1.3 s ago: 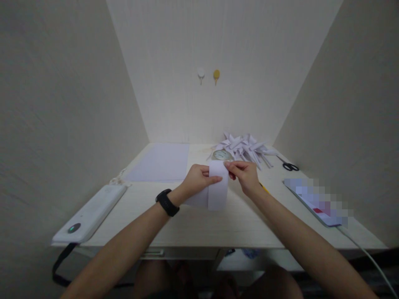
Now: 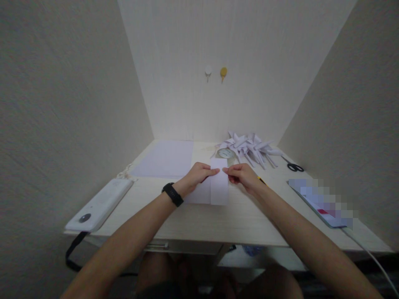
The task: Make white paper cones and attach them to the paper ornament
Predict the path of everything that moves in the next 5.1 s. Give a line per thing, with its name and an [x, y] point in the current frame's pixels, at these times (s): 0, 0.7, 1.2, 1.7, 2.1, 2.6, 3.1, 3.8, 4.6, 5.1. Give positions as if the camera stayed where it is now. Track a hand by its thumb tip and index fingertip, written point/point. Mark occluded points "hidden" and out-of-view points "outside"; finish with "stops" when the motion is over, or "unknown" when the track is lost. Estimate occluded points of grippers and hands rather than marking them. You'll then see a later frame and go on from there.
folded white paper: [214, 184] [212, 182] [209, 180] [211, 177] [210, 176] [209, 176] [209, 175] [218, 185] [217, 195] [211, 182]
left hand: [222, 170]/[209, 177] [221, 167]/[207, 174] [216, 165]/[206, 171] [219, 168]/[207, 176] [214, 165]/[207, 173] [213, 164]/[207, 171] [211, 164]/[205, 171] [222, 174]/[210, 181] [211, 171]/[206, 174] [201, 162]/[197, 164]
right hand: [222, 169]/[229, 179] [220, 173]/[229, 181] [219, 174]/[229, 183] [220, 176]/[231, 180] [218, 177]/[226, 183] [218, 178]/[225, 183] [217, 176]/[225, 186] [225, 171]/[226, 171] [222, 184]/[227, 186] [238, 182]/[236, 184]

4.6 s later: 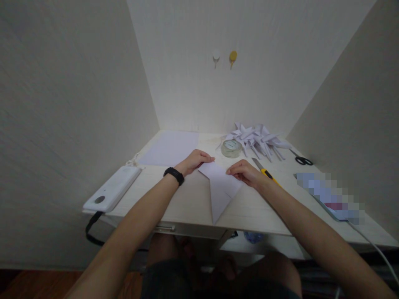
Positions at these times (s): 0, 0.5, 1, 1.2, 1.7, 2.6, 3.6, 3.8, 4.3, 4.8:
folded white paper: [221, 184] [216, 172] [225, 177] [228, 179] [233, 181] [228, 180] [226, 182] [224, 184] [227, 190] [229, 194]
left hand: [216, 161]/[211, 164] [206, 152]/[202, 154] [217, 162]/[214, 164] [217, 166]/[216, 168] [205, 168]/[204, 170] [220, 175]/[216, 177] [207, 188]/[206, 194] [211, 191]/[210, 197] [215, 200]/[212, 198] [217, 206]/[215, 190]
right hand: [227, 174]/[232, 176] [243, 172]/[241, 174] [226, 163]/[228, 168] [226, 165]/[227, 168] [230, 167]/[232, 170] [229, 170]/[230, 168] [240, 180]/[240, 169] [236, 184]/[239, 171] [241, 186]/[241, 173] [244, 188]/[239, 179]

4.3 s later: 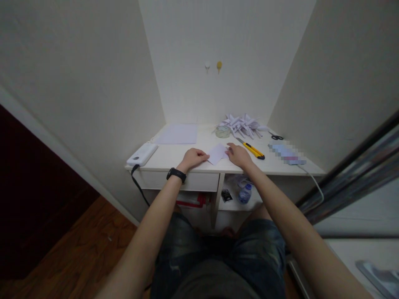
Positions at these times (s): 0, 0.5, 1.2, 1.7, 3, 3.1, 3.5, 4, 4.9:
folded white paper: [218, 154] [219, 157] [223, 160] stops
left hand: [209, 157]/[207, 159] [211, 161]/[209, 154] [220, 164]/[220, 159] [220, 165]/[218, 163] [218, 165]/[217, 162] stops
right hand: [227, 152]/[227, 145] [229, 152]/[226, 149] [215, 149]/[215, 150] [214, 144]/[215, 143] [215, 145]/[217, 145] [215, 144]/[218, 144] [215, 154]/[216, 153] [216, 145]/[217, 145] [217, 158]/[217, 157]

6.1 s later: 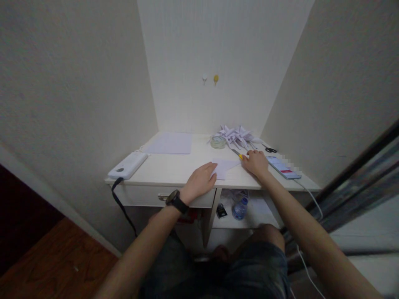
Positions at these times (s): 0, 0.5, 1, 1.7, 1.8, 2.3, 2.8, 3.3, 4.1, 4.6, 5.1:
folded white paper: [223, 168] [220, 170] [215, 167] [214, 167] [212, 167] [211, 167] [210, 168] [211, 168] [211, 169] [211, 170] [214, 172]
yellow utility knife: [246, 159] [240, 162] [237, 171] [236, 172] [236, 171] [234, 172] [235, 173] [235, 172] [234, 172] [240, 172] [244, 172]
left hand: [215, 175]/[218, 166] [215, 171]/[214, 167] [211, 167]/[205, 167] [217, 169]/[217, 164] [216, 169]/[213, 163] unknown
right hand: [244, 155]/[248, 155] [240, 164]/[240, 163] [237, 172]/[235, 170] [232, 173]/[230, 168] [231, 171]/[229, 169] [228, 172]/[226, 169] [228, 173]/[226, 170] [228, 173]/[225, 170] [228, 172]/[224, 170] [235, 172]/[230, 170] [235, 169]/[233, 168]

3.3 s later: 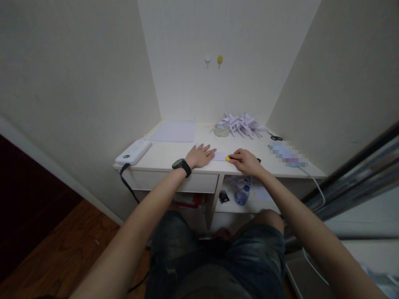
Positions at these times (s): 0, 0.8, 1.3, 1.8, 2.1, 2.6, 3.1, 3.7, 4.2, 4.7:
folded white paper: [213, 155] [213, 156] [214, 157] [216, 159] [218, 161] [218, 135] [210, 150] [211, 150] [222, 157] [219, 153]
yellow utility knife: [236, 159] [236, 159] [242, 158] [246, 158] [247, 158] [249, 158] [250, 158] [243, 157] [239, 154] [237, 155]
right hand: [230, 160]/[227, 158] [231, 159]/[226, 158] [237, 160]/[233, 157] [237, 157]/[236, 156] [238, 156]/[237, 155] [239, 155]/[239, 155] [239, 155]/[239, 156] [234, 153]/[234, 156] [232, 152]/[231, 152] [231, 155]/[228, 154]

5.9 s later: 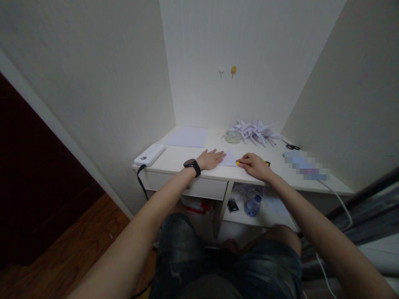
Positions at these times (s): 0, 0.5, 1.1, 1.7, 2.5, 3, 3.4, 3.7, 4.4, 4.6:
folded white paper: [228, 159] [228, 160] [229, 160] [228, 159] [225, 157] [219, 152] [218, 151] [223, 157] [210, 160] [210, 159]
yellow utility knife: [246, 164] [247, 163] [247, 163] [255, 164] [263, 163] [263, 164] [265, 163] stops
left hand: [224, 159]/[227, 156] [223, 160]/[227, 157] [223, 159]/[226, 155] [225, 159]/[226, 154] [224, 152]/[224, 153] [214, 142]/[215, 142] [213, 142]/[213, 142] [224, 143]/[221, 150] [205, 148]/[204, 147] [203, 154]/[202, 144]
right hand: [239, 163]/[235, 162] [240, 164]/[235, 162] [243, 164]/[237, 163] [248, 164]/[244, 163] [252, 160]/[250, 159] [252, 160]/[249, 160] [243, 157]/[243, 148] [231, 149]/[231, 149] [230, 167]/[227, 166] [228, 163]/[225, 157]

